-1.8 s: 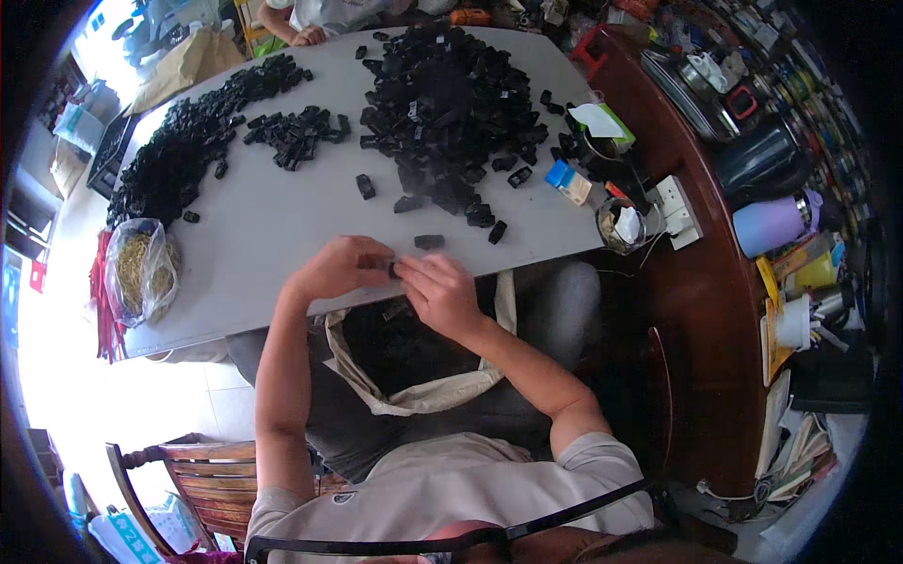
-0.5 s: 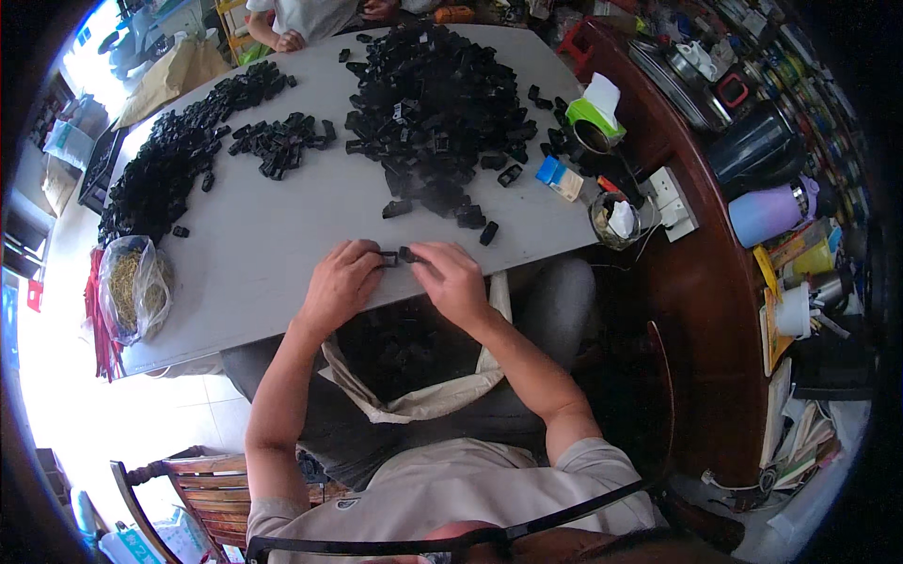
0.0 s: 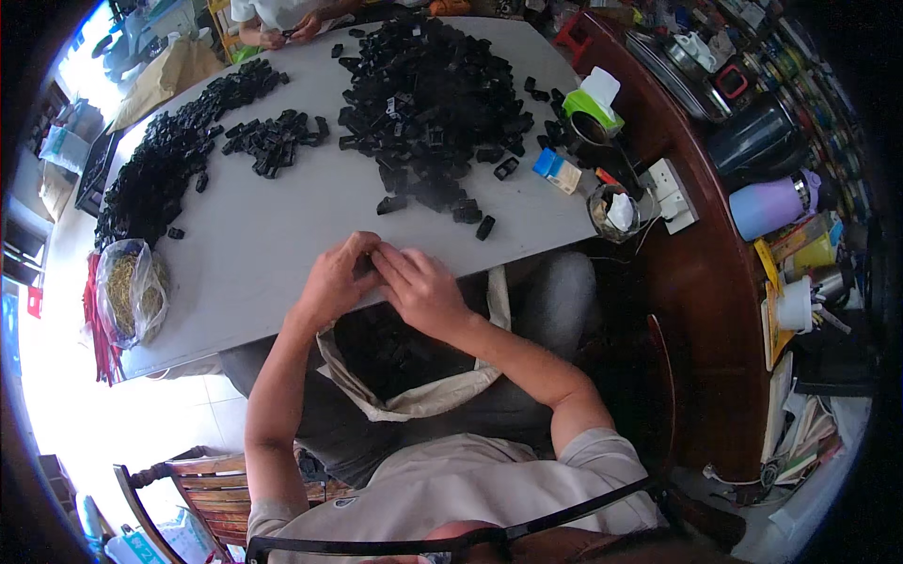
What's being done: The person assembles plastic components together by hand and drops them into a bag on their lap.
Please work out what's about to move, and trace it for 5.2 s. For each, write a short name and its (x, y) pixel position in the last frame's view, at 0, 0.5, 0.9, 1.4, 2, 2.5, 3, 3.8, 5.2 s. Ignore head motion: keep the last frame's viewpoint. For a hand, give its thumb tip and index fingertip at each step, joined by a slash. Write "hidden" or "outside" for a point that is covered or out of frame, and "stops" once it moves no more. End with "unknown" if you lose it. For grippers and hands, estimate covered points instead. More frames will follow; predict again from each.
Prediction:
black plastic housing: (364, 264) (381, 285) (399, 235) (407, 244) (389, 291) hidden hidden hidden hidden
black plastic piece: (392, 204) (392, 204) (381, 197) (384, 223) (391, 230) (404, 227) (397, 227) (363, 265) hidden
black plastic housing: hidden hidden (379, 177) (372, 184) (372, 184) (372, 184) (372, 184) (372, 184) (378, 212)
left hand: (377, 274)/(376, 243) (362, 225)/(375, 204) (371, 203)/(376, 184) (373, 237)/(373, 215) (374, 231)/(372, 224) (376, 265)/(366, 265) (410, 353)/(405, 340) (369, 279)/(362, 245) (377, 223)/(372, 206)
right hand: (389, 285)/(378, 257) (387, 286)/(382, 254) (405, 240)/(403, 225) (414, 251)/(417, 236) (407, 240)/(402, 219) (409, 238)/(407, 219) (408, 238)/(405, 221) (382, 275)/(370, 260) (488, 239)/(492, 220)

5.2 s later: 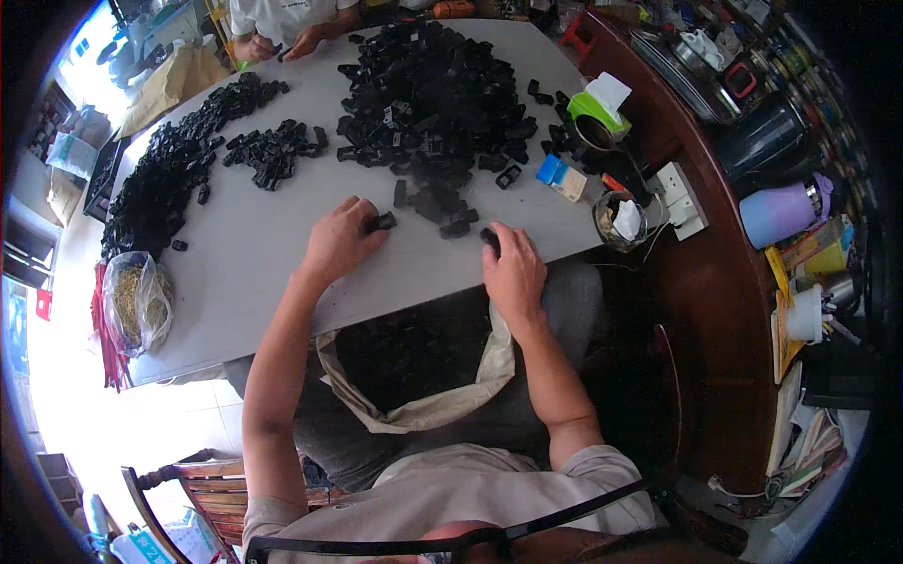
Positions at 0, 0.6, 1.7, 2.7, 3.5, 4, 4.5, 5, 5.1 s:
black plastic housing: (378, 223) (368, 239) (372, 268) (377, 271) (375, 273) (375, 263) (371, 274) (374, 279) (379, 287)
black plastic insert: (490, 240) (427, 260) hidden hidden hidden hidden hidden hidden hidden
bunch of black plastic inserts: hidden hidden (445, 210) (445, 210) (445, 210) (442, 206) (431, 204) (525, 216) (532, 215)
left hand: (378, 233)/(373, 215) (375, 251)/(364, 232) (387, 277)/(383, 250) (387, 289)/(387, 258) (383, 283)/(384, 256) (377, 279)/(368, 259) (372, 289)/(368, 262) (374, 296)/(371, 269) (377, 305)/(375, 277)
right hand: (490, 248)/(494, 228) (438, 272)/(437, 248) (400, 278)/(390, 260) (414, 284)/(400, 263) (402, 289)/(395, 264) (418, 244)/(424, 206) (401, 240)/(400, 203) (499, 228)/(505, 206) (508, 224)/(514, 203)

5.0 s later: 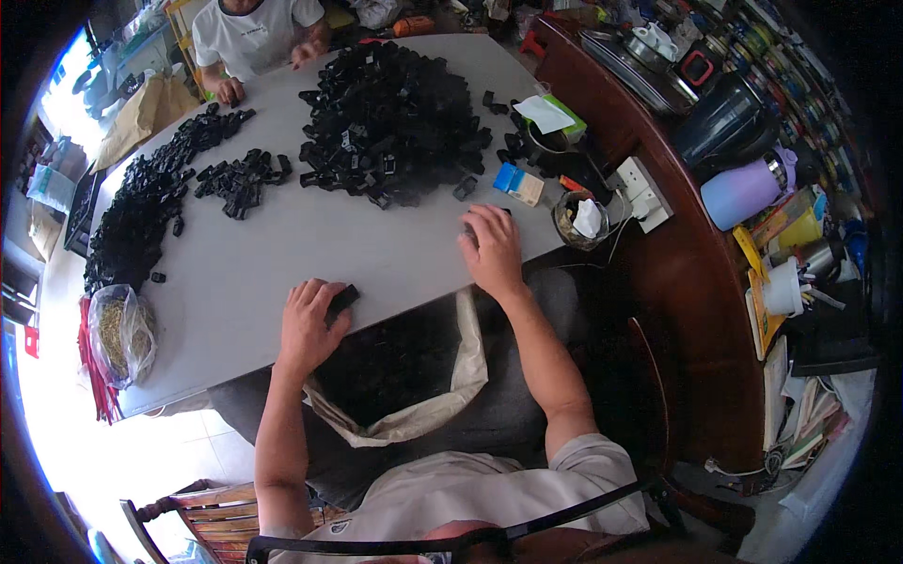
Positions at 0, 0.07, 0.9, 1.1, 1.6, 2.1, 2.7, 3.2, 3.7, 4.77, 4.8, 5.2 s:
bunch of black plastic inserts: (485, 226) (492, 224) (510, 211) stops
black plastic housing: hidden hidden hidden hidden hidden (342, 285) (344, 303) (361, 302) (358, 315) hidden hidden hidden
black plastic insert: hidden hidden hidden hidden hidden (360, 283) (393, 281) (394, 289) hidden hidden hidden hidden
black plastic housing: hidden hidden hidden hidden hidden (323, 270) (323, 270) (323, 270) (323, 270) (329, 282) (331, 281) (349, 286)
black plastic insert: hidden hidden hidden hidden hidden hidden hidden hidden hidden (509, 227) (509, 228) (458, 231)
left hand: (345, 316)/(340, 290) (348, 324)/(344, 297) (376, 344)/(369, 312) (360, 277)/(339, 233) (347, 291)/(331, 263) (350, 314)/(340, 299) (344, 321)/(333, 299) (359, 318)/(348, 298) (372, 323)/(361, 301) (324, 291)/(315, 273) (325, 291)/(318, 275) (347, 294)/(338, 287)
right hand: (461, 240)/(465, 218) (470, 235)/(475, 214) (406, 185)/(423, 161) (385, 207)/(393, 179) (355, 233)/(346, 207) (363, 296)/(362, 278) (397, 294)/(395, 268) (409, 290)/(394, 277) (380, 317)/(368, 303) (500, 238)/(504, 222) (503, 240)/(507, 225) (460, 247)/(463, 232)

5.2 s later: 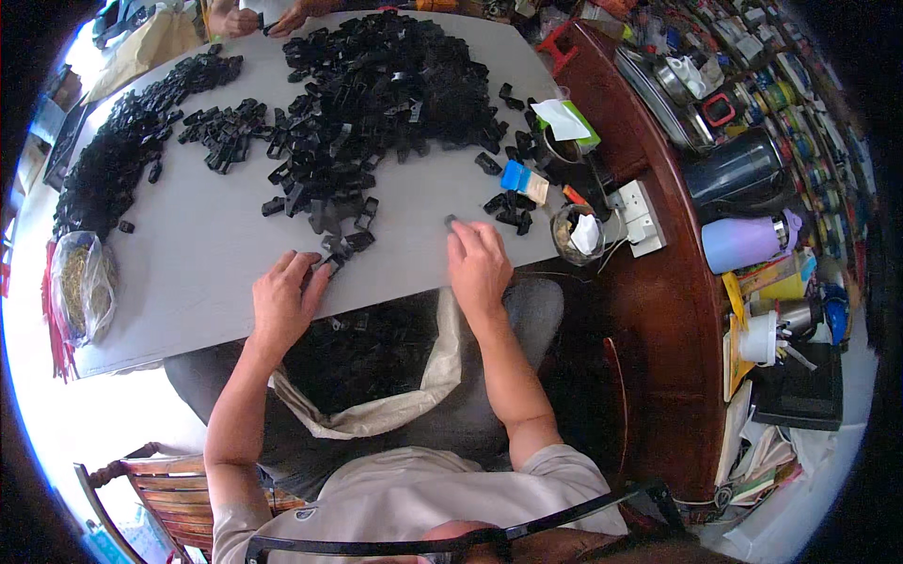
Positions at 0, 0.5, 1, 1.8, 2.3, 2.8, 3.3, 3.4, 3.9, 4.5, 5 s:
black plastic housing: (329, 264) (348, 283) (343, 292) hidden hidden hidden hidden hidden hidden hidden hidden
black plastic insert: (451, 223) (413, 251) hidden hidden hidden hidden hidden hidden hidden hidden hidden
black plastic housing: (358, 241) (358, 241) (358, 241) (348, 243) (366, 274) (367, 272) (362, 281) (362, 282) (352, 285) hidden hidden
black plastic insert: hidden hidden hidden hidden (482, 223) (441, 236) hidden hidden hidden hidden hidden
black plastic insert: hidden hidden hidden hidden (497, 230) (459, 218) (459, 217) (459, 217) (459, 217) (456, 216) (434, 229)
left hand: (325, 272)/(317, 262) (349, 295)/(341, 273) (356, 305)/(350, 277) (351, 254)/(343, 230) (363, 288)/(353, 268) (363, 287)/(353, 266) (364, 295)/(357, 270) (367, 297)/(360, 271) (360, 299)/(358, 271) (338, 270)/(334, 245) (340, 279)/(335, 269)
right hand: (451, 240)/(457, 225) (425, 258)/(418, 238) (368, 304)/(358, 283) (474, 236)/(485, 218) (492, 235)/(503, 230) (450, 234)/(452, 232) (385, 285)/(380, 268) (382, 290)/(374, 273) (374, 298)/(366, 279) (450, 224)/(459, 204) (433, 238)/(439, 221)

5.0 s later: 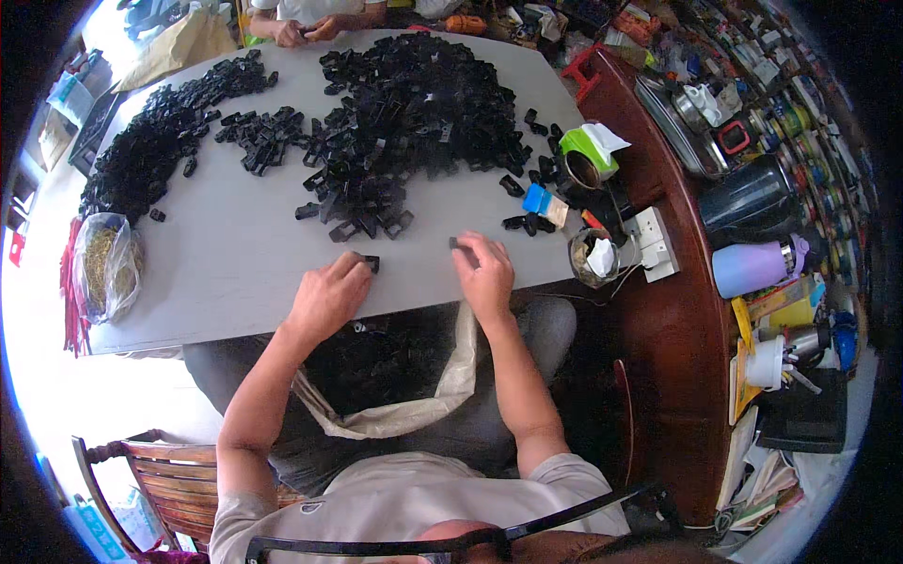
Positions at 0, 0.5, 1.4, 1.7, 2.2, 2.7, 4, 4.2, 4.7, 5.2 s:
black plastic insert: (457, 244) (439, 255) hidden hidden hidden hidden hidden hidden hidden hidden
black plastic housing: (367, 264) (364, 260) (376, 285) (369, 286) (387, 299) (387, 299) (387, 299) (387, 299) hidden hidden
black plastic housing: (343, 231) (343, 231) (343, 231) (343, 231) (345, 234) (370, 268) (372, 275) (370, 277) (361, 278) (358, 276)
black plastic insert: hidden hidden hidden hidden (515, 222) (476, 232) hidden hidden hidden hidden
left hand: (364, 286)/(361, 276) (365, 275)/(356, 252) (386, 300)/(379, 278) (383, 302)/(378, 275) (344, 255)/(338, 244) (364, 285)/(361, 272) (377, 289)/(375, 264) (378, 288)/(377, 264) (372, 290)/(370, 267) (364, 289)/(366, 266)
right hand: (456, 253)/(462, 238) (456, 261)/(446, 242) (400, 293)/(395, 274) (393, 303)/(385, 281) (495, 245)/(496, 222) (470, 236)/(482, 225) (399, 279)/(391, 267) (396, 284)/(387, 271) (385, 299)/(377, 274) (377, 293)/(373, 273)

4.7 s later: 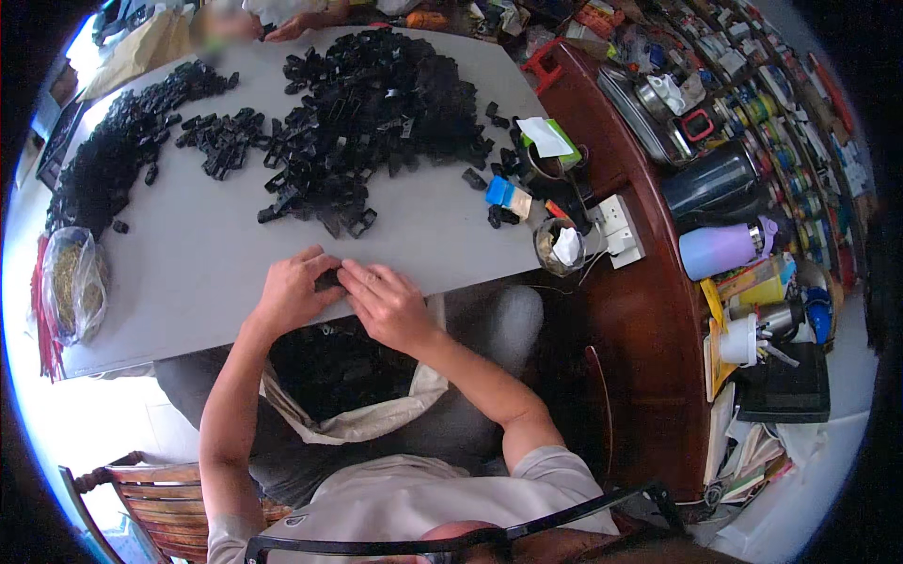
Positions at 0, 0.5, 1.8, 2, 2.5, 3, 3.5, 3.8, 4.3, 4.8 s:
black plastic housing: (361, 221) (361, 221) (361, 221) (361, 221) (361, 221) (361, 221) (361, 221) (361, 221) (360, 256) (356, 273)
black plastic insert: hidden hidden (508, 215) (508, 215) (508, 215) (508, 215) (505, 214) (482, 218) (427, 237) hidden
left hand: (339, 290)/(336, 267) (331, 290)/(332, 266) (332, 269)/(324, 249) (334, 281)/(326, 259) (347, 289)/(343, 267) (336, 287)/(340, 261) (360, 310)/(360, 281) (357, 260)/(354, 239) (354, 270)/(348, 256) (355, 283)/(351, 262)
right hand: (353, 299)/(344, 274) (344, 293)/(340, 274) (428, 235)/(439, 223) (420, 240)/(428, 228) (362, 288)/(352, 271) (353, 286)/(345, 268) (492, 225)/(501, 208) (474, 228)/(478, 214) (431, 246)/(432, 223) (378, 279)/(373, 259)

